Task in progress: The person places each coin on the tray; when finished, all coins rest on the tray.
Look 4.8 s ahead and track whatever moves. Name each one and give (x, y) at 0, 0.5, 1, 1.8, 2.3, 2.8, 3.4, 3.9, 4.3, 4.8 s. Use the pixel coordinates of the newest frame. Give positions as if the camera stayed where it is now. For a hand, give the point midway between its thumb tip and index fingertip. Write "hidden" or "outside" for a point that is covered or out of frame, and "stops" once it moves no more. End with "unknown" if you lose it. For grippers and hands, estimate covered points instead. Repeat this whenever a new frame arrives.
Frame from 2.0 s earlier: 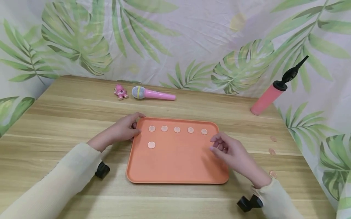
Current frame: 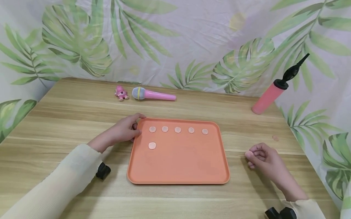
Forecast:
copper coin: (248, 153) (235, 147) (198, 145) (165, 145) stops
right hand: (240, 153) (226, 147) (191, 144) (158, 145) (156, 146) (156, 146) (167, 147) (204, 144) (241, 145) (268, 146)

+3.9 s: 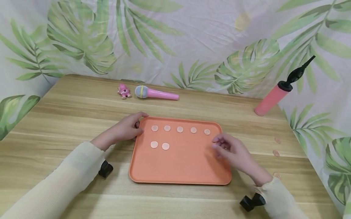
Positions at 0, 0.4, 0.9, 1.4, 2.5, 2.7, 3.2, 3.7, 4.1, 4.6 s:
copper coin: (276, 153) (276, 153) (276, 153) (276, 153) (276, 153) (275, 149) (263, 144) (222, 139) (197, 140) (182, 145)
right hand: (206, 145) (243, 146) (270, 148) (270, 149) (269, 151) (267, 149) (254, 144) (214, 139) (190, 140) (175, 144)

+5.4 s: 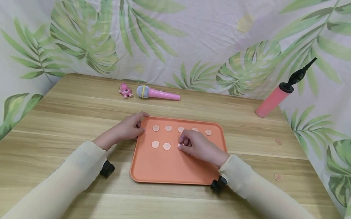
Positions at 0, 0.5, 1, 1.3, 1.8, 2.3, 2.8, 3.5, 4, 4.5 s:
copper coin: (278, 142) (278, 142) (278, 142) (278, 142) (278, 141) (278, 141) (278, 142) (278, 138) (263, 135) (230, 136)
right hand: (173, 145) (175, 144) (213, 136) (243, 136) (269, 139) (271, 140) (272, 141) (268, 138) (254, 136) (222, 136)

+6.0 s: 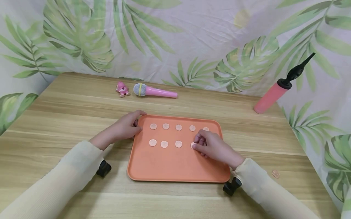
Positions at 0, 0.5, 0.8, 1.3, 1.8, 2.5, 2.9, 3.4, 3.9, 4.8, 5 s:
copper coin: (276, 174) (276, 174) (276, 174) hidden hidden (275, 172) (274, 170) (273, 171) (273, 164) (236, 147) (226, 145)
right hand: (187, 145) (187, 145) (196, 144) (234, 148) (263, 165) (267, 171) (266, 167) (268, 170) (264, 164) (228, 147) (219, 144)

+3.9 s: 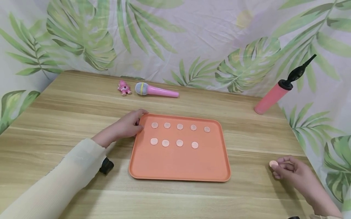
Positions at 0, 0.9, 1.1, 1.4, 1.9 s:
copper coin: (273, 164) (237, 147) (228, 144) (216, 144) hidden
right hand: (264, 164) (229, 146) (220, 144) (209, 144) unknown

